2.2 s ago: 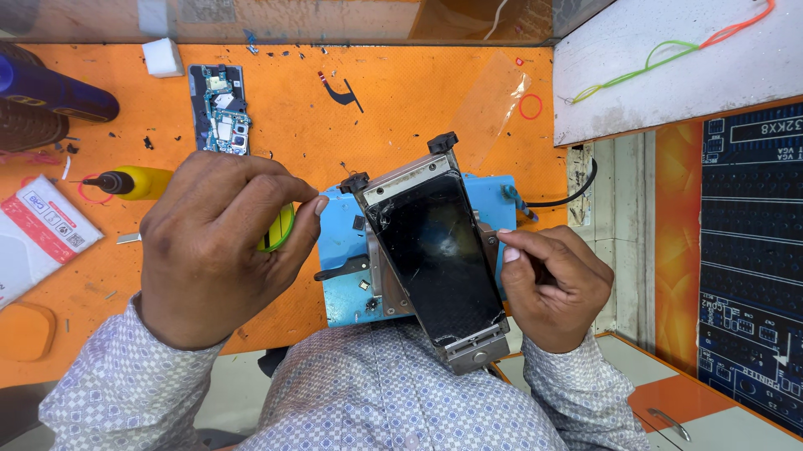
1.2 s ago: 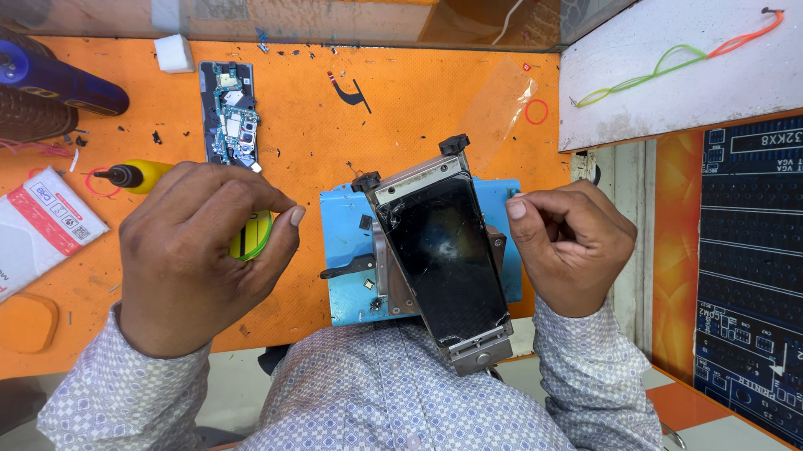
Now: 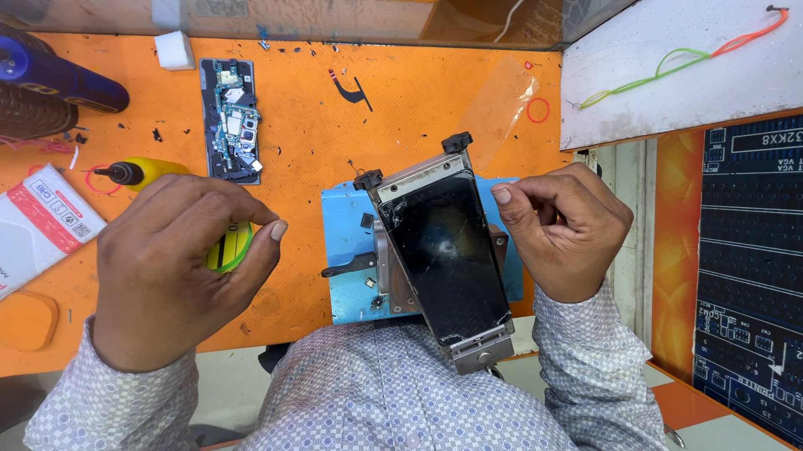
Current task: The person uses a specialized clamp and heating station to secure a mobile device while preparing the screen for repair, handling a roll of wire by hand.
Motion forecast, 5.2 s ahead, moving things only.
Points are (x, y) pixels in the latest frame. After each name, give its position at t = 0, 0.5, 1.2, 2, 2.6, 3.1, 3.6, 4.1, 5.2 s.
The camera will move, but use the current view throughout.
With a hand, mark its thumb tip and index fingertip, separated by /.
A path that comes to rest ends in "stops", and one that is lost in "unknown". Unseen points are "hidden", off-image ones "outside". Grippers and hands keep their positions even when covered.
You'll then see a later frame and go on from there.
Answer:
yellow-green wire spool: (227, 244) (255, 245) (260, 204) (263, 246) (308, 61) (277, 80) (282, 151) (277, 139) (271, 135)
left hand: (271, 223)/(254, 220) (298, 231)/(285, 223) (308, 181)/(287, 174) (320, 209)/(297, 203) (327, 59)/(317, 43) (300, 78)/(294, 75) (330, 135)/(310, 130) (332, 129)/(310, 120) (321, 140)/(310, 115)
right hand: (497, 185)/(517, 191) (514, 169)/(534, 196) (529, 227)/(530, 216) (528, 221)/(532, 211) (507, 239)/(504, 220) (508, 240)/(501, 219) (529, 232)/(520, 206) (534, 249)/(524, 225) (533, 283)/(525, 259)

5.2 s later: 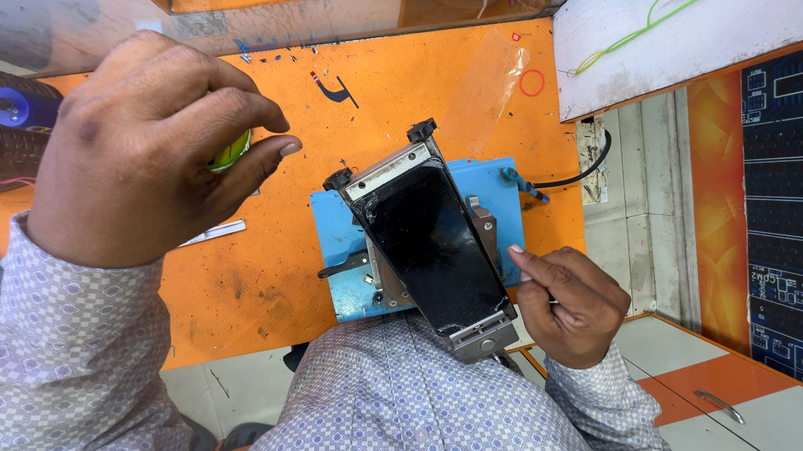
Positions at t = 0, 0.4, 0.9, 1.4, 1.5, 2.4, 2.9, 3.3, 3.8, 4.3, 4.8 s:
yellow-green wire spool: (228, 149) (233, 145) (246, 153) (254, 170) (258, 174) (280, 180) (292, 179) (285, 180) (273, 193) (268, 200) (270, 202)
left hand: (282, 148)/(262, 125) (285, 145)/(270, 122) (293, 151)/(284, 130) (293, 173)/(292, 147) (296, 179)/(294, 149) (320, 190)/(319, 154) (339, 186)/(340, 148) (318, 198)/(324, 154) (289, 187)/(304, 162) (287, 198)/(304, 174) (284, 205)/(304, 173)
right hand: (534, 269)/(520, 245) (534, 280)/(521, 254) (544, 284)/(531, 260) (550, 296)/(539, 273) (553, 298)/(541, 277) (567, 312)/(555, 290) (574, 314)/(561, 292) (581, 318)/(566, 299) (588, 327)/(570, 308) (598, 335)/(577, 315) (597, 342)/(577, 324)

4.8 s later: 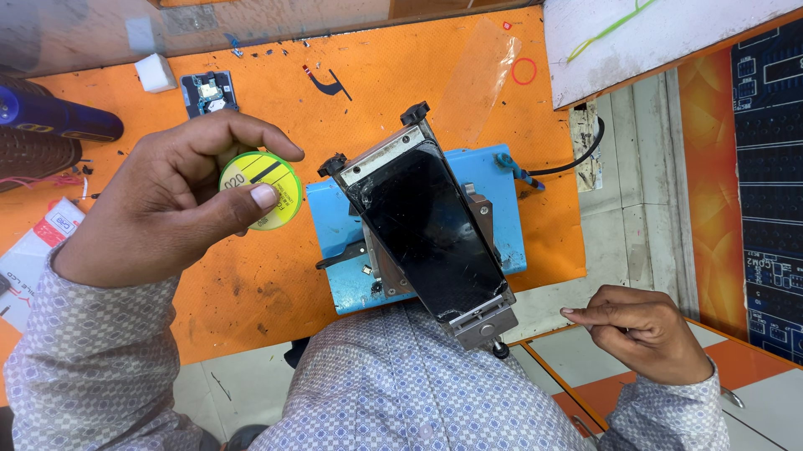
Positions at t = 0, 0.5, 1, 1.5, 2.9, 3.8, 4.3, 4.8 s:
yellow-green wire spool: (261, 189) (270, 197) (279, 200) (286, 201) (282, 206) (287, 202) (290, 202) (298, 206)
left hand: (275, 192)/(295, 161) (277, 203)/(300, 167) (285, 205)/(308, 169) (287, 202)/(310, 167) (289, 198)/(316, 176) (292, 198)/(320, 174) (297, 201)/(325, 176) (301, 199)/(333, 178)
right hand: (591, 329)/(570, 311) (595, 331)/(575, 316) (596, 339)/(577, 327) (607, 343)/(586, 334) (595, 351)/(578, 347) (601, 361)/(588, 358) stops

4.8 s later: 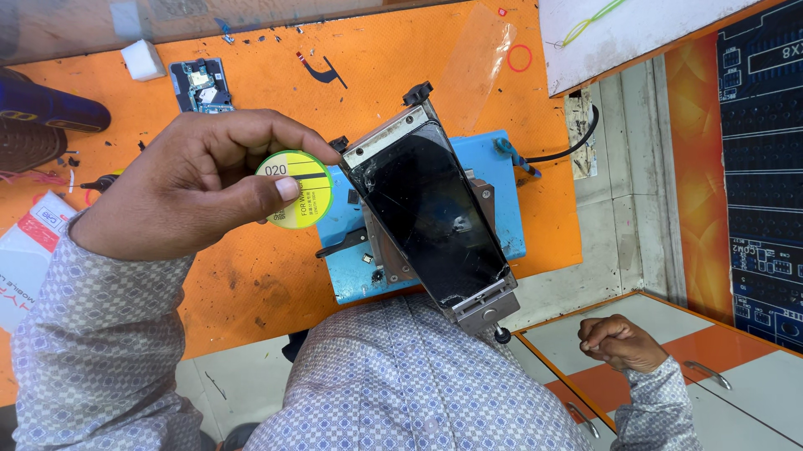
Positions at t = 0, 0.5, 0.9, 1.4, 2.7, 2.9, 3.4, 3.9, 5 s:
yellow-green wire spool: (294, 189) (297, 184) (300, 185) (301, 185) (391, 190) (300, 170) (296, 213) (294, 224) (293, 234)
left hand: (296, 182)/(328, 161) (297, 180)/(330, 155) (300, 181)/(333, 157) (301, 176)/(330, 154) (391, 187)/(419, 167) (308, 176)/(336, 144) (296, 208)/(319, 181) (294, 220)/(315, 192) (295, 228)/(317, 203)
right hand: (591, 348)/(584, 346) (593, 352)/(587, 350) (602, 351)/(595, 351) (602, 345)/(592, 340) (553, 212)/(554, 207) (557, 220)/(557, 219) (554, 178)/(568, 142) (510, 219)/(513, 225) (485, 140)/(512, 134)

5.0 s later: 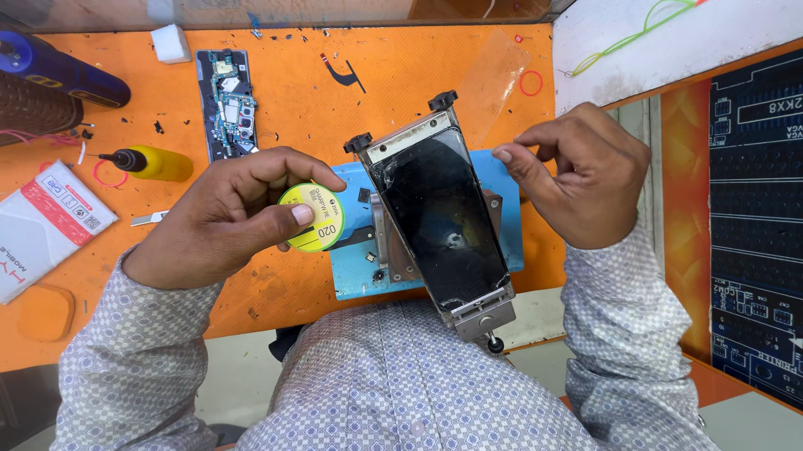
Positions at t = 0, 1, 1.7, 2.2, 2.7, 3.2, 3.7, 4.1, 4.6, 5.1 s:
yellow-green wire spool: (310, 217) (313, 211) (316, 205) (316, 202) (316, 199) (304, 195) (281, 203) (258, 214) (265, 214) (301, 214)
left hand: (313, 211)/(335, 190) (316, 203)/(341, 184) (322, 198)/(347, 178) (322, 196)/(347, 176) (323, 190)/(349, 172) (311, 185)/(337, 169) (284, 190)/(310, 180) (264, 201)/(288, 192) (270, 203)/(297, 190) (305, 206)/(333, 189)
right hand: (502, 147)/(528, 145) (523, 149)/(558, 183) (560, 172)/(585, 199) (581, 184)/(604, 209) (618, 190)/(637, 213) (605, 182)/(627, 204) (598, 174)/(619, 196) (587, 165)/(608, 185) (588, 152)/(616, 178) (637, 156)/(663, 185)

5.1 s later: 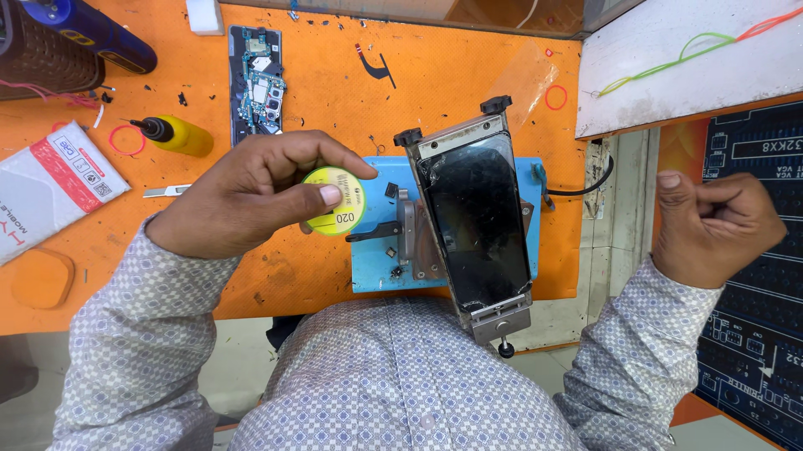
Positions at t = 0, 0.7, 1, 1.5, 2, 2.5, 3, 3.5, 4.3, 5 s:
yellow-green wire spool: (331, 200) (346, 196) (345, 192) (338, 189) (338, 188) (337, 188) (336, 188) (331, 189) (322, 190) (355, 100)
left hand: (338, 192)/(366, 178) (351, 189)/(379, 173) (349, 185)/(378, 171) (341, 179)/(371, 168) (342, 181)/(371, 164) (341, 179)/(369, 165) (339, 180)/(370, 165) (335, 180)/(364, 163) (327, 181)/(353, 167) (414, 117)/(382, 93)
right hand: (661, 179)/(682, 210) (688, 210)/(705, 240) (697, 213)/(717, 246) (696, 252)/(708, 272) (708, 266)/(718, 290) (715, 273)/(724, 297) (716, 286)/(724, 310) (649, 210)/(664, 193) (706, 164)/(681, 184) (587, 177)/(593, 181)

